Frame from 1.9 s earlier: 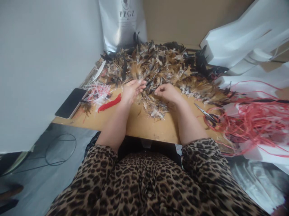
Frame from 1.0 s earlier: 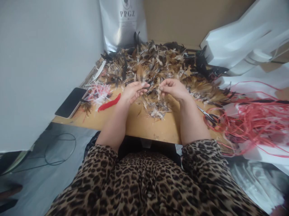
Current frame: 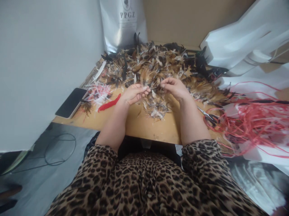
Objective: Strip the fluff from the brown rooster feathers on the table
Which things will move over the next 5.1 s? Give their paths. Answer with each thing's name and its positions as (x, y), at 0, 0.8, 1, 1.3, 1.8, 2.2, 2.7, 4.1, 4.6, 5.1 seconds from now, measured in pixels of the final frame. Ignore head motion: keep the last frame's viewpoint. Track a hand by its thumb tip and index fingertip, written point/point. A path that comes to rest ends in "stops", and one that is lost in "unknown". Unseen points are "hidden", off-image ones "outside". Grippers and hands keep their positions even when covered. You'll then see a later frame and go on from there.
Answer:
left hand: (147, 88)/(148, 88) (150, 88)/(151, 89) (151, 88)/(151, 90) (150, 89)/(151, 90) (150, 90)/(150, 90) (150, 89)/(151, 90) (152, 91)/(152, 93) (150, 89)/(151, 89) stops
right hand: (160, 86)/(162, 85) (150, 84)/(154, 88) (151, 85)/(154, 87) (150, 86)/(152, 87) (150, 88)/(153, 88) (151, 87)/(154, 88) (151, 87)/(153, 89) (152, 84)/(154, 85) (151, 83)/(152, 85) (150, 83)/(155, 87)

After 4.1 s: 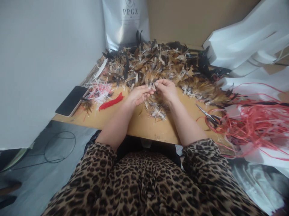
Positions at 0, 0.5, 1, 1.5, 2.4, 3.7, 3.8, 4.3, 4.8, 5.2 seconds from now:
bunch of brown rooster feathers: (151, 78) (150, 78) (151, 77) (145, 72) (145, 75) (150, 75) (150, 75) (151, 77) (151, 76) (147, 74)
left hand: (152, 88)/(153, 88) (152, 88)/(152, 88) (155, 87)/(154, 89) (149, 82)/(149, 85) (148, 86)/(148, 85) (151, 85)/(151, 86) (151, 86)/(152, 87) (153, 88)/(152, 90) (152, 86)/(151, 89) (149, 85)/(149, 87)
right hand: (154, 83)/(156, 84) (153, 83)/(155, 84) (152, 82)/(157, 86) (155, 93)/(157, 94) (159, 85)/(156, 85) (153, 82)/(156, 86) (154, 82)/(156, 85) (153, 85)/(155, 86) (155, 85)/(156, 87) (162, 98)/(161, 99)

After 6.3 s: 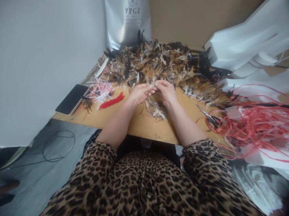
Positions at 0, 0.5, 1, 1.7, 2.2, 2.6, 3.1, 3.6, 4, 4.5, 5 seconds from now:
bunch of brown rooster feathers: (150, 76) (153, 75) (154, 73) (146, 69) (147, 71) (150, 74) (156, 80) (151, 76) (152, 75) (153, 76) (154, 76)
single brown feather: hidden hidden hidden hidden (158, 93) (160, 88) (163, 82) hidden hidden hidden hidden
left hand: (153, 86)/(154, 87) (156, 86)/(154, 89) (156, 84)/(154, 87) (151, 79)/(150, 82) (151, 81)/(151, 84) (153, 85)/(153, 87) (156, 91)/(156, 92) (153, 86)/(154, 86) (153, 85)/(154, 86) (155, 86)/(154, 89) (155, 88)/(155, 90)
right hand: (154, 83)/(156, 83) (153, 83)/(156, 84) (155, 83)/(157, 84) (156, 100)/(155, 101) (160, 94)/(160, 94) (163, 88)/(164, 89) (164, 77)/(166, 81) (158, 80)/(158, 83) (156, 83)/(159, 84) (153, 84)/(157, 86) (153, 84)/(157, 86)

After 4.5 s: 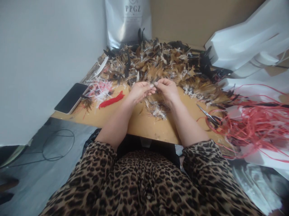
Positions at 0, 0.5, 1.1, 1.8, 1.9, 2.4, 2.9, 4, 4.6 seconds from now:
bunch of brown rooster feathers: (153, 74) (154, 74) (146, 69) (146, 70) (147, 71) (150, 74) (151, 74) (142, 68) (142, 68)
left hand: (155, 85)/(154, 88) (156, 86)/(155, 89) (150, 80)/(149, 82) (149, 80)/(149, 82) (151, 82)/(150, 83) (153, 84)/(153, 85) (153, 84)/(153, 86) (146, 78)/(146, 79) (146, 78)/(146, 78)
right hand: (154, 83)/(157, 85) (153, 83)/(158, 85) (159, 97)/(159, 99) (161, 86)/(162, 87) (161, 84)/(163, 85) (154, 85)/(155, 85) (153, 84)/(156, 85) (150, 103)/(151, 105) (148, 105)/(149, 105)

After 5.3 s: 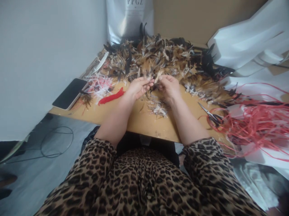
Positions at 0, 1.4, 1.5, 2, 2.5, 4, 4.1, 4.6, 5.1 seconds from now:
bunch of brown rooster feathers: (148, 67) (152, 68) (144, 64) (144, 64) (143, 63) (136, 56) (139, 57) (149, 65) (148, 65)
left hand: (151, 79)/(151, 78) (153, 78)/(152, 81) (148, 74)/(147, 75) (147, 73)/(147, 75) (146, 72)/(146, 73) (142, 70)/(139, 71) (143, 71)/(141, 72) (151, 76)/(150, 77) (150, 75)/(149, 75)
right hand: (158, 74)/(158, 79) (156, 78)/(156, 82) (154, 89)/(155, 89) (153, 99)/(151, 100) (162, 86)/(164, 83) (170, 101)/(168, 100) (170, 100)/(168, 100) (165, 93)/(167, 93) (161, 99)/(160, 98)

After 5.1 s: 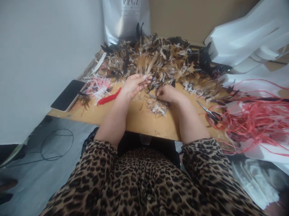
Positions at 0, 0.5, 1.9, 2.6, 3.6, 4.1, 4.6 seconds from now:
bunch of brown rooster feathers: (145, 65) (145, 64) (145, 64) (152, 71) (154, 71) (148, 67) (146, 65)
left hand: (148, 74)/(147, 75) (147, 75)/(147, 75) (146, 74)/(146, 75) (155, 81)/(155, 83) (155, 83)/(154, 85) (150, 79)/(151, 78) (149, 77)/(150, 77)
right hand: (160, 98)/(158, 97) (165, 86)/(167, 87) (157, 91)/(159, 92) (155, 78)/(157, 81) (153, 79)/(157, 82) (155, 79)/(155, 80) (156, 79)/(159, 81)

